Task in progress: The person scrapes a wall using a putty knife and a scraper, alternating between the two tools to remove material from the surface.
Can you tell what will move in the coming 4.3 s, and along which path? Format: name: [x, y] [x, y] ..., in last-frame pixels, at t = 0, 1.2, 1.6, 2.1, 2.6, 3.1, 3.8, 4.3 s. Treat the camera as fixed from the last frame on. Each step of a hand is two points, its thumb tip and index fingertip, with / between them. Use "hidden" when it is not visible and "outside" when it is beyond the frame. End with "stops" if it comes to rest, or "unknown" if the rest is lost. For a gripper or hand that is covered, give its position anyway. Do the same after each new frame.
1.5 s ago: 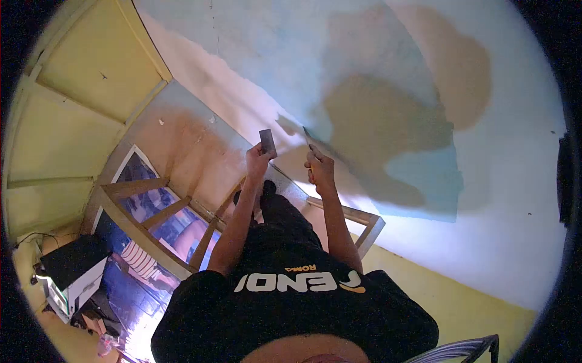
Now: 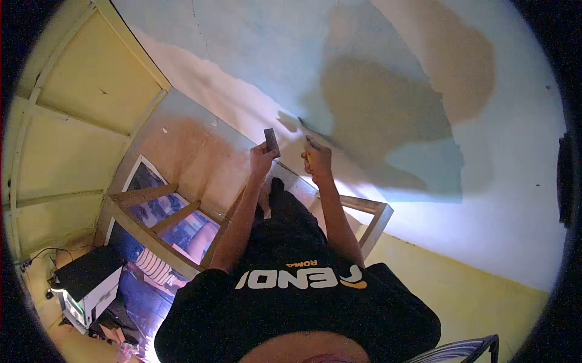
flat rectangular metal scraper: [272, 142] [271, 150] [274, 151] [274, 151] [271, 133] [299, 129] [311, 146] [282, 125]
putty knife with yellow handle: [307, 142] [303, 139] [305, 141] [301, 138] [313, 161] [322, 196] [335, 201] [335, 203]
left hand: [276, 152]/[278, 148] [277, 157]/[278, 153] [278, 161]/[279, 156] [280, 160]/[281, 155] [277, 139]/[278, 136] [301, 135]/[304, 127] [310, 155]/[313, 152] [277, 123]/[274, 117]
right hand: [305, 145]/[305, 137] [302, 145]/[298, 147] [300, 141]/[299, 133] [298, 142]/[298, 135] [308, 168]/[309, 157] [317, 201]/[319, 190] [335, 202]/[335, 194] [334, 206]/[331, 207]

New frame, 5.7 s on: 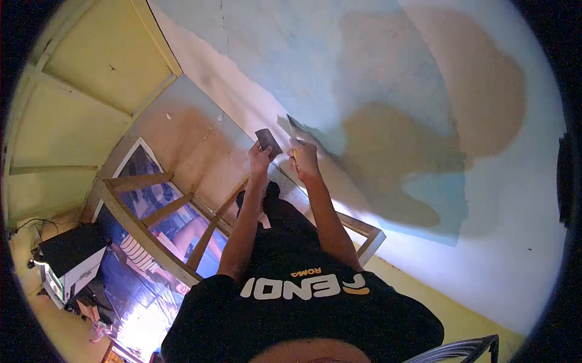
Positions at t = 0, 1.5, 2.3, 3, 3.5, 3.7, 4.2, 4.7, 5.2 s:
flat rectangular metal scraper: [268, 143] [268, 145] [268, 148] [293, 140] [287, 151] [290, 150] [293, 145] [287, 145] [286, 148]
putty knife with yellow handle: [295, 142] [290, 139] [283, 141] [325, 189] [327, 177] [326, 179] [323, 175] [321, 173] [317, 170]
left hand: [272, 146]/[272, 139] [270, 149]/[271, 142] [270, 151]/[272, 145] [294, 153]/[296, 142] [288, 162]/[290, 157] [291, 160]/[292, 154] [294, 155]/[297, 151] [289, 155]/[293, 148] [287, 159]/[291, 152]
right hand: [293, 139]/[293, 151] [287, 133]/[285, 141] [281, 135]/[281, 147] [326, 192]/[321, 190] [325, 181]/[326, 175] [325, 180]/[319, 182] [322, 172]/[319, 179] [321, 172]/[316, 172] [317, 170]/[314, 174]

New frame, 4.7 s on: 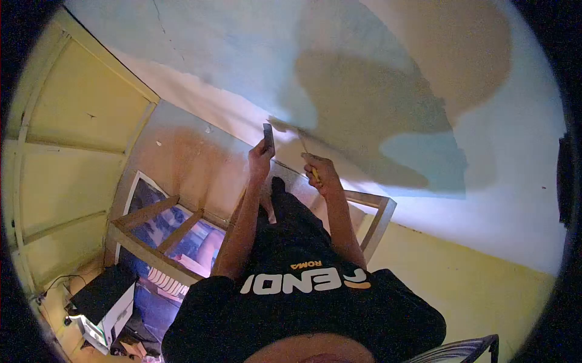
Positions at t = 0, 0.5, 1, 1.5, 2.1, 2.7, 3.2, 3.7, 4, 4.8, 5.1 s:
flat rectangular metal scraper: [268, 139] [268, 142] [270, 148] [272, 152] [278, 157] [272, 157] [271, 155] stops
putty knife with yellow handle: [308, 157] [303, 155] [310, 158] [316, 161] [310, 161] [308, 158] [304, 154] [305, 155] [306, 155] [302, 154] [297, 153]
left hand: [273, 148]/[275, 140] [272, 153]/[274, 144] [274, 158]/[277, 148] [273, 162]/[277, 153] [280, 166]/[283, 157] [274, 165]/[278, 156] [273, 162]/[277, 156] [270, 161]/[273, 154] stops
right hand: [307, 156]/[303, 158] [303, 155]/[302, 160] [310, 156]/[304, 157] [314, 158]/[313, 162] [308, 156]/[308, 160] [305, 153]/[304, 157] [301, 150]/[302, 154] [302, 150]/[297, 152] [302, 150]/[298, 152] [298, 148]/[296, 153] [293, 148]/[290, 152]

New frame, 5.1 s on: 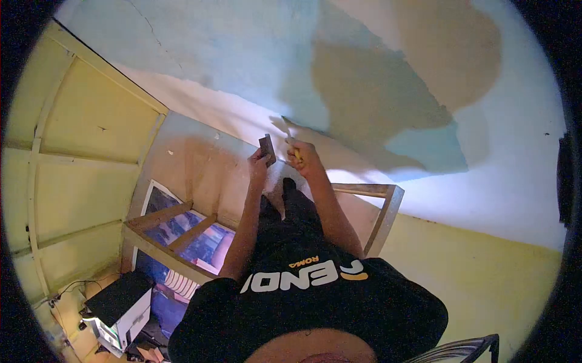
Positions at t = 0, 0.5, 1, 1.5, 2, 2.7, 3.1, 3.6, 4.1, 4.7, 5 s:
flat rectangular metal scraper: [267, 150] [265, 151] [264, 151] [266, 149] [264, 150] [262, 145] [301, 145] [281, 141] [295, 154] [263, 146] [261, 141]
putty knife with yellow handle: [293, 143] [288, 141] [292, 141] [292, 143] [290, 142] [291, 154] [326, 184] [331, 182] [319, 170] [286, 131] [283, 133]
left hand: [269, 156]/[271, 148] [266, 158]/[268, 150] [266, 156]/[268, 149] [267, 154]/[269, 147] [267, 156]/[269, 149] [267, 150]/[269, 145] [302, 148]/[302, 147] [288, 153]/[286, 135] [297, 163]/[298, 161] [267, 149]/[269, 150] [263, 143]/[266, 143]
right hand: [288, 139]/[287, 143] [289, 136]/[286, 141] [291, 137]/[287, 140] [290, 137]/[285, 139] [290, 138]/[286, 141] [292, 148]/[284, 152] [326, 184]/[323, 190] [322, 184]/[323, 188] [315, 172]/[316, 167] [283, 140]/[284, 142] [282, 138]/[282, 137]

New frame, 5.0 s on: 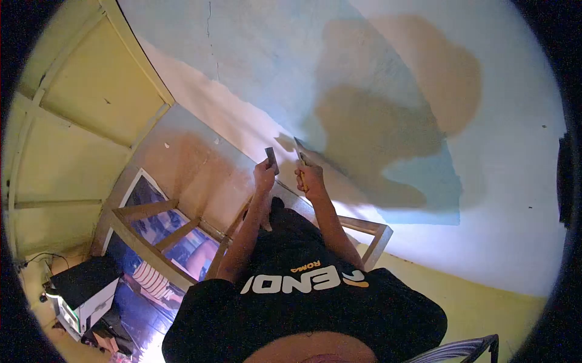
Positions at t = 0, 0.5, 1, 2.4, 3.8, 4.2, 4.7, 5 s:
flat rectangular metal scraper: [272, 161] [273, 161] [272, 164] [275, 161] [324, 191] [298, 193] stops
putty knife with yellow handle: [300, 161] [297, 160] [310, 167] [300, 166] [365, 208] [357, 198] [353, 198] [349, 198]
left hand: [274, 164]/[276, 164] [277, 165]/[280, 166] [274, 169]/[277, 168] [277, 166]/[279, 162] [324, 196]/[326, 197] [297, 197]/[301, 196] [297, 194]/[301, 190] [299, 197]/[303, 194]
right hand: [298, 165]/[298, 163] [296, 164]/[296, 165] [307, 167]/[307, 169] [297, 169]/[299, 157] [365, 212]/[365, 201] [356, 203]/[356, 193] [351, 200]/[351, 189] [347, 199]/[345, 192]

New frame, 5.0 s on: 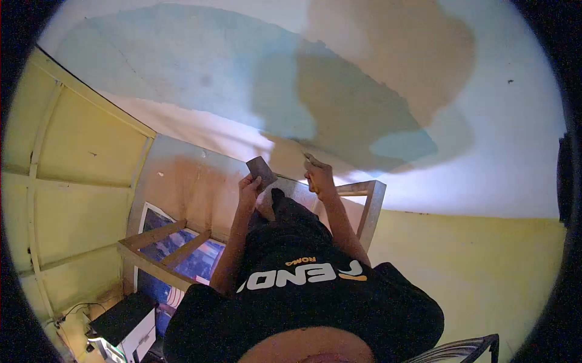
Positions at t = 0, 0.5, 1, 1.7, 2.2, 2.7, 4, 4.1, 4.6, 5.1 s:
flat rectangular metal scraper: [261, 172] [259, 171] [263, 172] [260, 172] [261, 172] [259, 151] [301, 153] [292, 144] [220, 126] [262, 135]
putty knife with yellow handle: [309, 162] [316, 168] [318, 169] [312, 166] [314, 165] [316, 165] [315, 200] [314, 198] [314, 183] [292, 163]
left hand: [261, 177]/[265, 173] [258, 176]/[262, 172] [261, 178]/[265, 172] [259, 177]/[263, 171] [262, 179]/[267, 176] [263, 159]/[267, 159] [290, 152]/[292, 148] [275, 139]/[277, 137] [223, 128]/[218, 120] [262, 140]/[265, 134]
right hand: [306, 164]/[305, 158] [315, 166]/[313, 157] [318, 166]/[316, 159] [312, 165]/[311, 160] [314, 164]/[312, 158] [317, 163]/[316, 158] [311, 201]/[312, 197] [311, 203]/[312, 199] [310, 185]/[312, 191] [290, 168]/[289, 167]

